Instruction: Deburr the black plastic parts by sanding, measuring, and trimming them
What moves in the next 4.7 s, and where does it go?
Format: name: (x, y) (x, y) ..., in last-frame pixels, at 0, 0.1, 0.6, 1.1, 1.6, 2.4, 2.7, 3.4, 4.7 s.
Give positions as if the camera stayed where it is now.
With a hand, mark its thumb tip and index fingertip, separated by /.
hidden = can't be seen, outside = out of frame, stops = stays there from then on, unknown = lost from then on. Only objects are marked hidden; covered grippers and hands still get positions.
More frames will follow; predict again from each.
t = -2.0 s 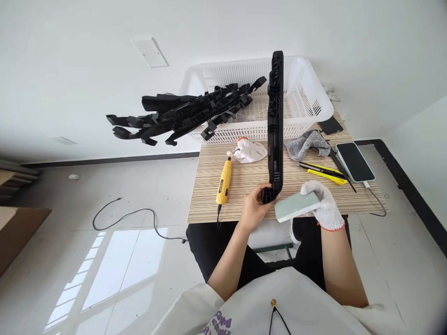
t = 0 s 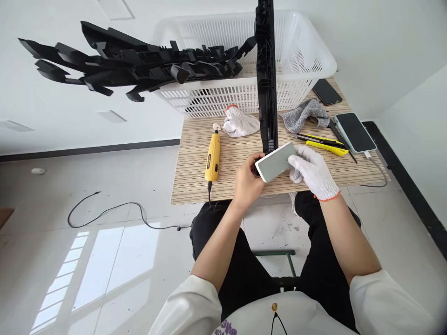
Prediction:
long black plastic part: (266, 82) (268, 82) (268, 82) (267, 84) (274, 88) (277, 82) (283, 82) (284, 88) (269, 96)
gray and white sanding block: (277, 162) (283, 151) (285, 155) (292, 148) (289, 144) (283, 146) (281, 147) (308, 127) (289, 144)
left hand: (275, 170)/(267, 157) (274, 169)/(267, 157) (274, 171)/(269, 160) (278, 170)/(270, 162) (284, 173)/(269, 163) (279, 169)/(261, 165) (278, 170)/(262, 166) (277, 170)/(261, 166) (274, 168)/(260, 169)
right hand: (288, 154)/(287, 151) (294, 149)/(291, 148) (298, 151)/(299, 154) (304, 147)/(310, 144) (301, 149)/(298, 144) (294, 156)/(293, 155) (293, 159)/(292, 156) (310, 141)/(300, 150) (296, 147)/(301, 154)

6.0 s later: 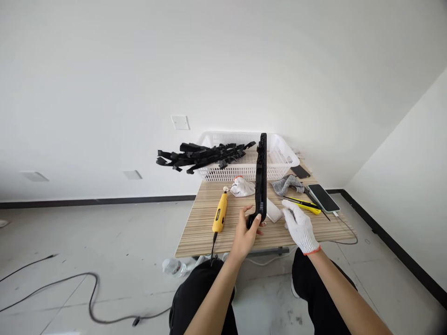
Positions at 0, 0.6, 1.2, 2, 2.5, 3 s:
long black plastic part: (261, 179) (274, 176) (266, 180) stops
yellow rotary tool: (221, 212) (221, 212) (224, 205) (255, 146) (258, 151) (254, 149)
left hand: (259, 213)/(253, 206) (273, 239)/(271, 208) (227, 214)/(221, 206) (258, 151)/(259, 151) (267, 153)/(261, 153) (260, 152)/(254, 151)
right hand: (286, 210)/(282, 203) (262, 217)/(262, 199) (264, 215)/(261, 202) (271, 206)/(270, 210) unknown

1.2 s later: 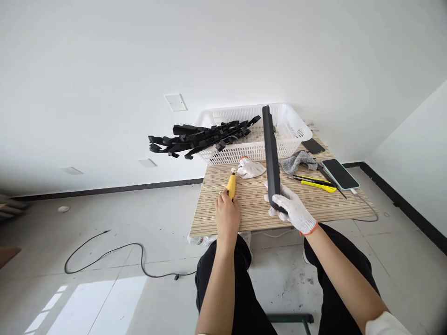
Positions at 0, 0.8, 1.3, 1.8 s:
yellow rotary tool: (231, 187) (256, 118) (262, 125) (256, 123)
left hand: (234, 196)/(228, 188) (260, 125)/(262, 125) (272, 127)/(265, 127) (263, 126)/(257, 127)
right hand: (272, 196)/(268, 182) (279, 187)/(278, 191) unknown

